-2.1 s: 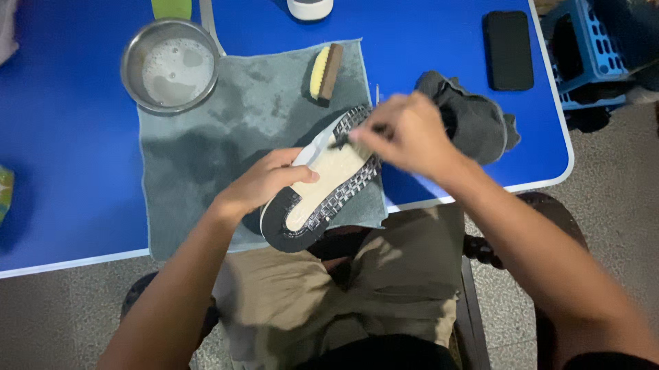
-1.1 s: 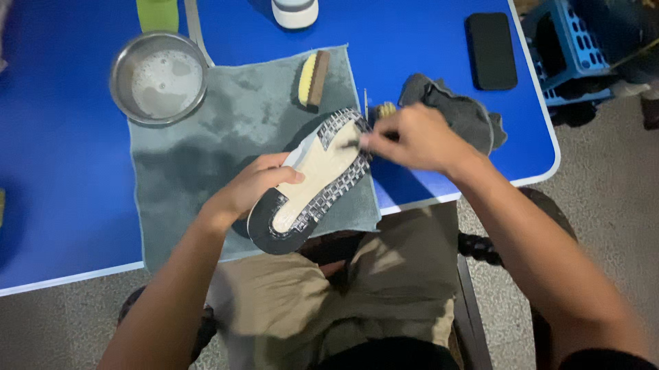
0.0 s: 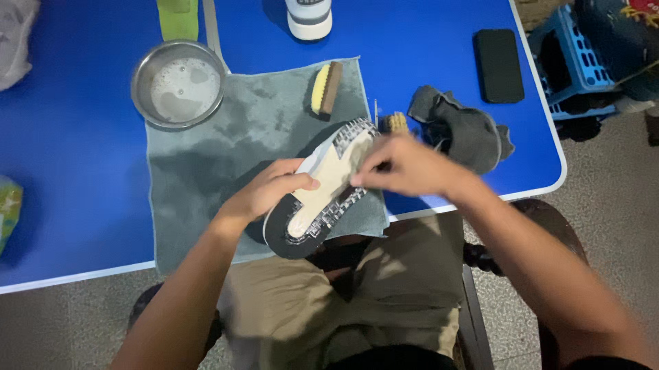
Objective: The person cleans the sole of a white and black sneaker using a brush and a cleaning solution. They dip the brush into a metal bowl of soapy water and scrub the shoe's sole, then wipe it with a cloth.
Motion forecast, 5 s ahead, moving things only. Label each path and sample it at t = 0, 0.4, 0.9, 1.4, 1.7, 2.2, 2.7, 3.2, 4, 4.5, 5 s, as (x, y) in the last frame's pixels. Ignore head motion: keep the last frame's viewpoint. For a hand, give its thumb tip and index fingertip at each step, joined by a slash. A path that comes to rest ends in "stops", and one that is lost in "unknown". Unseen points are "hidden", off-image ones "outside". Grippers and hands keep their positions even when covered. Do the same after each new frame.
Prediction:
thin black scrubbing brush: (373, 171) (397, 141) (388, 142) (363, 168) (362, 163) (357, 171) (369, 164) (387, 170) (365, 195) (345, 213) (358, 198)
right hand: (360, 170)/(364, 170) (373, 161)/(378, 160) (360, 168)/(368, 166) (343, 177)/(349, 177) (337, 176)/(350, 177) (336, 176)/(347, 177) (346, 174)/(358, 172) (351, 194)/(363, 190) (327, 214)/(341, 208) (317, 217)/(334, 213) (324, 216)/(341, 206)

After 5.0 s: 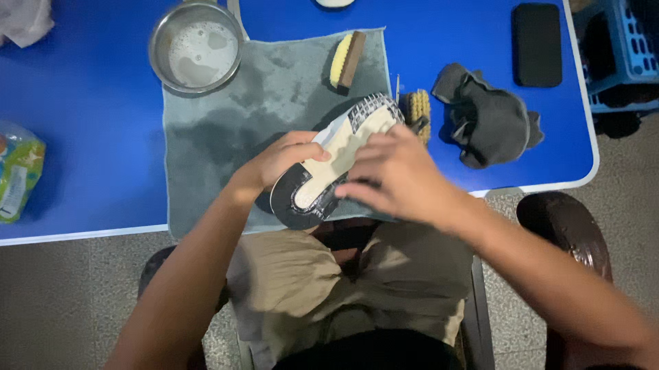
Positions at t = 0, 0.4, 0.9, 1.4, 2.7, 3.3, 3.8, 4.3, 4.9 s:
white sneaker with black and cream sole: (334, 161) (334, 161) (331, 160) (332, 162) (333, 160) (336, 159) (335, 157) (334, 156) (328, 135)
thin black scrubbing brush: (371, 175) (369, 178) (383, 159) (383, 161) (419, 128) (429, 119) (412, 137) (420, 116) (460, 82)
left hand: (325, 154)/(329, 157) (326, 156)/(333, 155) (325, 156)/(336, 150) (330, 154)/(340, 146) (333, 156)/(333, 142) (327, 155)/(339, 144) (329, 153)/(342, 144) (320, 149)/(337, 145) (307, 145)/(332, 126)
right hand: (334, 191)/(353, 183) (337, 193)/(354, 186) (352, 178)/(369, 171) (351, 176)/(369, 168) (379, 160)/(396, 150) (388, 145)/(407, 139) (383, 153)/(398, 144) (393, 130)/(406, 123) (421, 89)/(437, 101)

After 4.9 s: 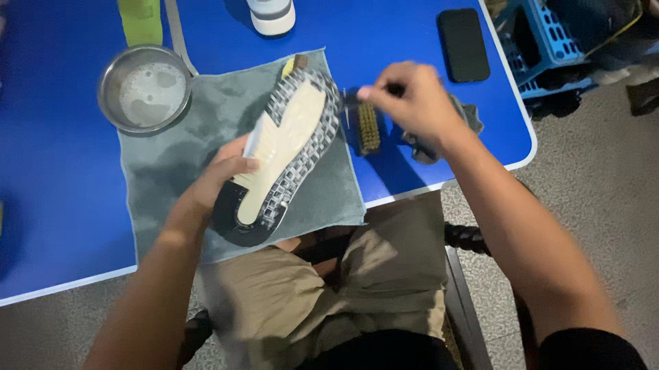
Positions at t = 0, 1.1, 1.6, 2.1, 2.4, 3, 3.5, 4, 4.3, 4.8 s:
white sneaker with black and cream sole: (279, 156) outside outside (212, 133) (251, 161) (265, 165) (271, 158) (272, 156) (275, 153) (272, 162)
thin black scrubbing brush: (389, 91) (151, 90) (159, 40) (357, 49) (379, 89) (350, 134) (362, 103) (359, 99) (362, 98) (359, 109)
left hand: (258, 169)/(284, 147) outside (29, 133)/outside (184, 157)/(195, 128) (233, 179)/(241, 146) (245, 184)/(255, 144) (250, 183)/(258, 145) (252, 181)/(259, 141) (255, 181)/(262, 145) (254, 188)/(265, 149)
right hand: (356, 103)/(374, 111) (161, 81)/(161, 71) (174, 60)/(169, 46) (370, 53)/(357, 43) (358, 88)/(377, 88) (330, 126)/(345, 132) (345, 99)/(355, 115) (339, 107)/(348, 126) (339, 104)/(352, 118) (341, 112)/(354, 127)

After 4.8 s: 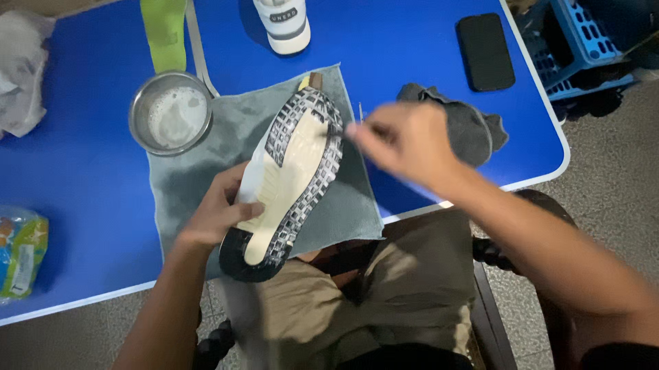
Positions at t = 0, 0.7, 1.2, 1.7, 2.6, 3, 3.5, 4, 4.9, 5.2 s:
white sneaker with black and cream sole: (285, 183) (292, 188) (302, 183) (310, 186) (309, 188) (308, 184) (310, 174) (305, 164) (282, 148) (281, 148)
thin black scrubbing brush: (371, 132) (369, 156) (383, 111) (382, 122) (352, 166) (356, 148) (351, 150) (347, 142) (327, 206) (333, 205)
left hand: (268, 210)/(278, 170) (272, 212)/(283, 170) (283, 212)/(290, 180) (292, 215)/(294, 188) (303, 212)/(303, 184) (305, 207)/(302, 181) (306, 200)/(302, 175) (298, 193)/(294, 170) (277, 171)/(274, 150) (278, 170)/(272, 155)
right hand: (352, 136)/(366, 149) (355, 127)/(371, 150) (368, 104)/(383, 121) (366, 112)/(383, 136) (331, 160)/(341, 173) (339, 143)/(356, 150) (333, 147)/(350, 161) (329, 154)/(350, 169) (310, 190)/(336, 203) (306, 204)/(333, 212)

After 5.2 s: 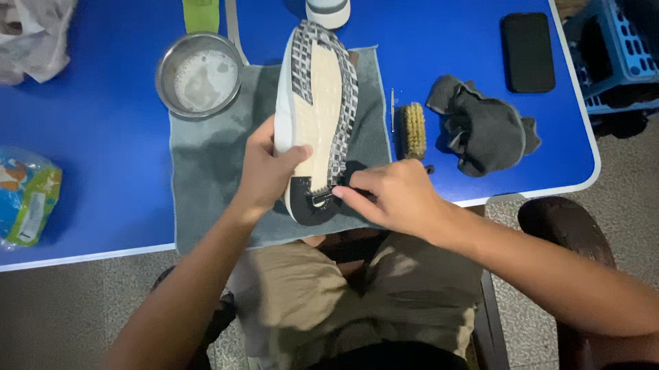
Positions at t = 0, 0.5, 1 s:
white sneaker with black and cream sole: (315, 121) (332, 142) (341, 154)
thin black scrubbing brush: (366, 185) (375, 160) (385, 149)
left hand: (310, 144)/(304, 128) (325, 155)/(323, 140) (336, 173)/(331, 160)
right hand: (339, 180)/(363, 193) (346, 163)/(369, 169) (353, 160)/(374, 151)

